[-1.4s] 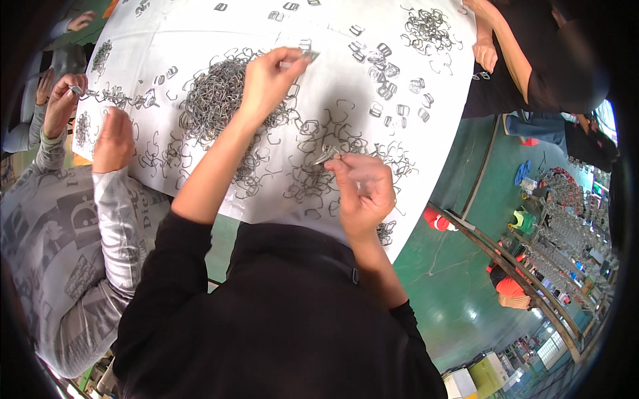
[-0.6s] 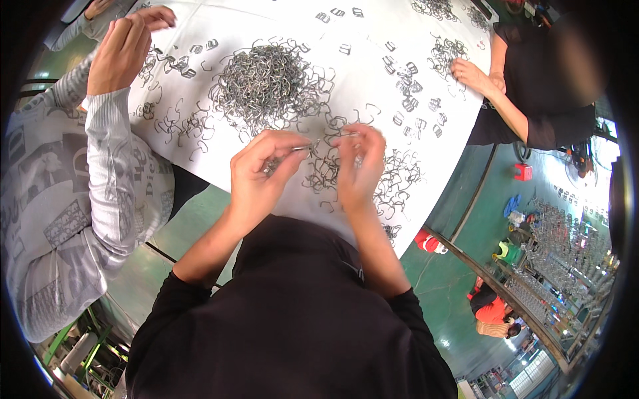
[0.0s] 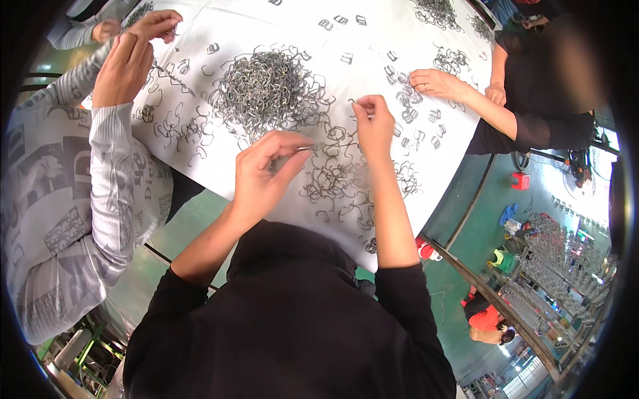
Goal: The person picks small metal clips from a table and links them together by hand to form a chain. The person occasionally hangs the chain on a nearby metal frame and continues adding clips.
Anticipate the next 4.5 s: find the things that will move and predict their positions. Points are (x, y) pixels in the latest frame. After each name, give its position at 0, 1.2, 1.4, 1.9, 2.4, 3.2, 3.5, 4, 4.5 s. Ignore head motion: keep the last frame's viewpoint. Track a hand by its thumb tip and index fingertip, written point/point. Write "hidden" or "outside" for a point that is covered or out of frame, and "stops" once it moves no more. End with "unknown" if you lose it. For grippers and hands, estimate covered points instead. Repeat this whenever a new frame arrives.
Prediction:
linked metal clip chain: (276, 164) (367, 166) (356, 176) (336, 198) (314, 195) (275, 182) (337, 196) (400, 260) (375, 302)
flat metal buckle clip: (346, 58) hidden hidden (331, 148) (306, 193) (302, 170) (335, 189) hidden hidden
flat metal buckle clip: (397, 130) (397, 130) (397, 130) (397, 130) (397, 130) (397, 130) (397, 130) (397, 130) (380, 148)
curved wire link: hidden hidden hidden hidden hidden (334, 155) (371, 198) (400, 268) (382, 309)
left hand: (304, 156)/(306, 142) (339, 56)/(340, 49) (337, 53)/(341, 46) (325, 153)/(327, 139) (303, 200)/(306, 187) (301, 180)/(299, 164) (336, 196)/(338, 185) (389, 133)/(398, 124) (381, 153)/(375, 147)
right hand: (353, 105)/(360, 103) (379, 185)/(396, 193) (365, 194)/(381, 201) (331, 205)/(344, 216) (311, 202)/(324, 207) (341, 155)/(344, 155) (373, 204)/(396, 198) (412, 273)/(435, 289) (376, 313)/(395, 326)

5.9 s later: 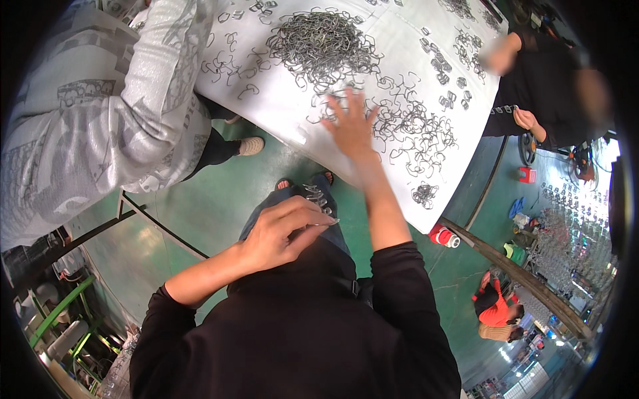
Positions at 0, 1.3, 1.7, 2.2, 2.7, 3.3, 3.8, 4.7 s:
linked metal clip chain: (316, 199) (317, 216) (338, 224) (361, 223) (378, 219) (370, 221) (341, 219) (301, 210)
flat metal buckle clip: (323, 223) (327, 214) (338, 221) hidden hidden hidden hidden hidden
flat metal buckle clip: hidden hidden hidden hidden hidden (370, 213) (342, 218) (325, 202)
curved wire link: hidden (373, 183) (348, 228) hidden hidden hidden hidden hidden
left hand: (319, 228)/(329, 221) (324, 218)/(333, 212) (334, 224)/(339, 219) (408, 132)/(409, 124) (424, 89)/(423, 87) (361, 213)/(367, 207) (334, 218)/(343, 213) (322, 205)/(328, 199)
right hand: (321, 122)/(329, 97) (380, 185)/(400, 167) (350, 232)/(377, 226) (364, 242)/(378, 245) (356, 232)/(362, 226) (361, 230)/(375, 232) (338, 224)/(353, 221) (364, 147)/(368, 140)

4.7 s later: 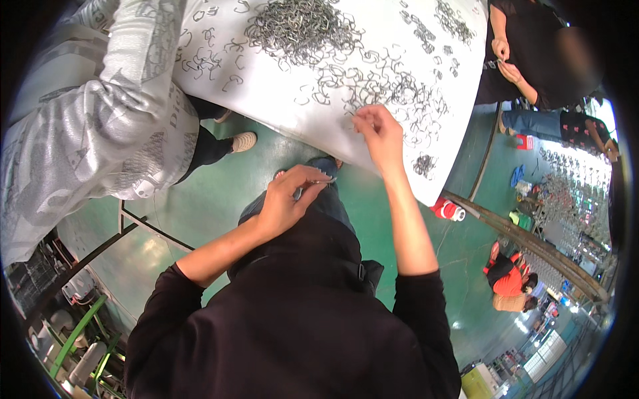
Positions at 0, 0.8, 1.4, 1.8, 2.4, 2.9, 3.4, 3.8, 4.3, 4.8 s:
linked metal clip chain: (300, 193) (358, 183) (371, 180) (360, 183) (321, 178) (300, 171) (303, 164) (303, 169) (336, 174) (368, 180)
flat metal buckle clip: hidden hidden (428, 70) (375, 148) (322, 183) (307, 183) (310, 178) (315, 178) (333, 179) hidden
curved wire link: (352, 116) (361, 189) hidden hidden hidden hidden hidden hidden hidden hidden
curved wire link: hidden hidden hidden hidden hidden hidden hidden (318, 103) (348, 184) (377, 187)
left hand: (321, 185)/(326, 177) (348, 179)/(353, 173) (432, 77)/(425, 68) (370, 151)/(370, 143) (315, 186)/(320, 179) (303, 187)/(306, 179) (305, 183)/(308, 175) (311, 183)/(315, 176) (332, 183)/(332, 174) (357, 176)/(362, 167)
right hand: (357, 122)/(360, 114) (362, 196)/(379, 197) (365, 204)/(377, 205) (356, 199)/(369, 201) (325, 191)/(334, 186) (324, 101)/(330, 100) (333, 88)/(335, 89) (318, 104)/(324, 103) (359, 185)/(376, 175) (375, 196)/(389, 200)

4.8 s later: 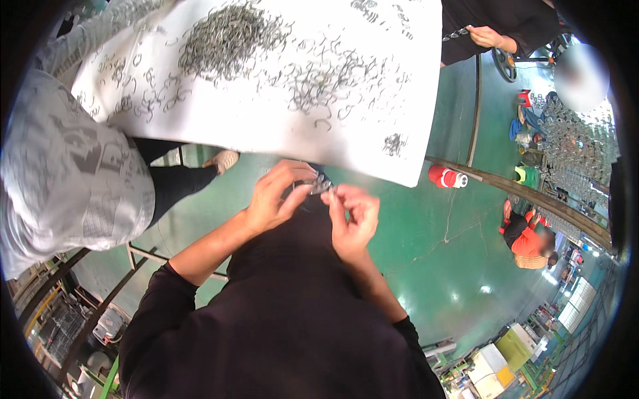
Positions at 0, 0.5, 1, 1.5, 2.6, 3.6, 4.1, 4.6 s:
linked metal clip chain: (319, 184) (336, 178) (315, 180) (295, 181) (275, 173) (317, 185) (321, 183) (327, 185)
flat metal buckle clip: hidden hidden (321, 105) (294, 171) (280, 184) hidden hidden hidden
curved wire link: hidden hidden hidden hidden (335, 73) (325, 193) hidden hidden
left hand: (308, 181)/(310, 171) (368, 24)/(366, 18) (323, 98)/(320, 96) (290, 175)/(290, 166) (280, 189)/(279, 181) (312, 193)/(314, 184) (378, 39)/(377, 30) (355, 23)/(358, 21)
right hand: (331, 198)/(346, 200) (333, 206)/(349, 209) (319, 199)/(334, 203) (300, 186)/(310, 189) (338, 78)/(338, 75) (330, 197)/(329, 195) (317, 210)/(319, 205) (298, 211)/(302, 207)

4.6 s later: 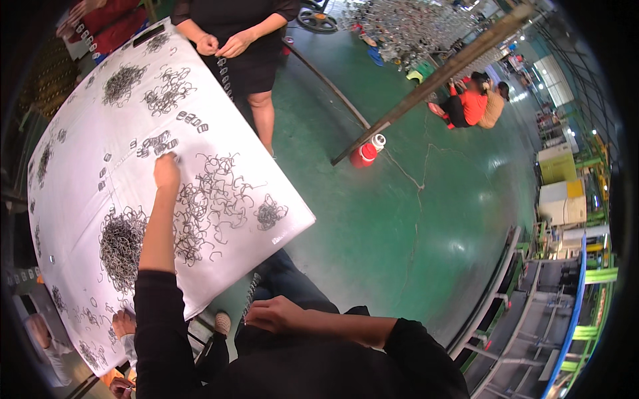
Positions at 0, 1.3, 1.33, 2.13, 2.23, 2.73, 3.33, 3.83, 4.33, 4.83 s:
linked metal clip chain: (252, 292) (217, 329) (215, 327) (206, 322) (205, 322) (204, 324) (206, 324) (206, 325) (224, 314) (247, 303)
flat metal buckle clip: (176, 159) (223, 329) (222, 330) (218, 326) (218, 327) (217, 327) (219, 327) (219, 327) (223, 317) hidden
curved wire link: hidden hidden hidden hidden hidden hidden hidden (165, 227) (229, 304) (259, 306)
left hand: (173, 158)/(174, 153) (225, 332)/(220, 328) (225, 332)/(219, 328) (221, 327)/(214, 325) (221, 327)/(214, 325) (220, 329)/(215, 326) (222, 330)/(217, 328) (222, 329)/(215, 326) (226, 318)/(221, 314) (227, 298)/(220, 290)
right hand: (251, 324)/(251, 320) (227, 303)/(225, 298) (220, 290)/(219, 285) (168, 235)/(165, 233) (171, 244)/(169, 241) (169, 230)/(171, 229) (174, 220)/(172, 224) (166, 224)/(166, 221) (230, 304)/(231, 301) (262, 304)/(260, 300)

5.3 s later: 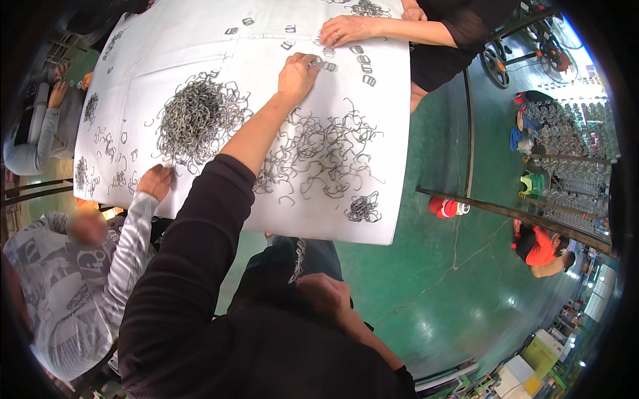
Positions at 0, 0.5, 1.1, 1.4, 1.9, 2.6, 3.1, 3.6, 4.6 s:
linked metal clip chain: (299, 260) (284, 265) (258, 268) (247, 270) (247, 279) (235, 259) (247, 269) (259, 258) (254, 256)
flat metal buckle clip: hidden hidden (279, 132) (237, 248) (241, 274) (241, 271) (244, 268) hidden hidden
curved wire link: hidden hidden hidden hidden hidden (259, 148) (254, 267) hidden hidden
left hand: (320, 69)/(316, 60) (324, 74)/(327, 66) (272, 135)/(272, 131) (240, 253)/(238, 245) (237, 278)/(238, 270) (240, 274)/(241, 269) (244, 272)/(240, 266) (260, 147)/(260, 140) (314, 55)/(298, 51)
right hand: (301, 286)/(302, 282) (284, 295)/(287, 292) (257, 289)/(260, 287) (252, 281)/(257, 280) (248, 278)/(250, 275) (260, 150)/(263, 146) (257, 269)/(266, 260) (272, 275)/(281, 278) (256, 286)/(262, 285)

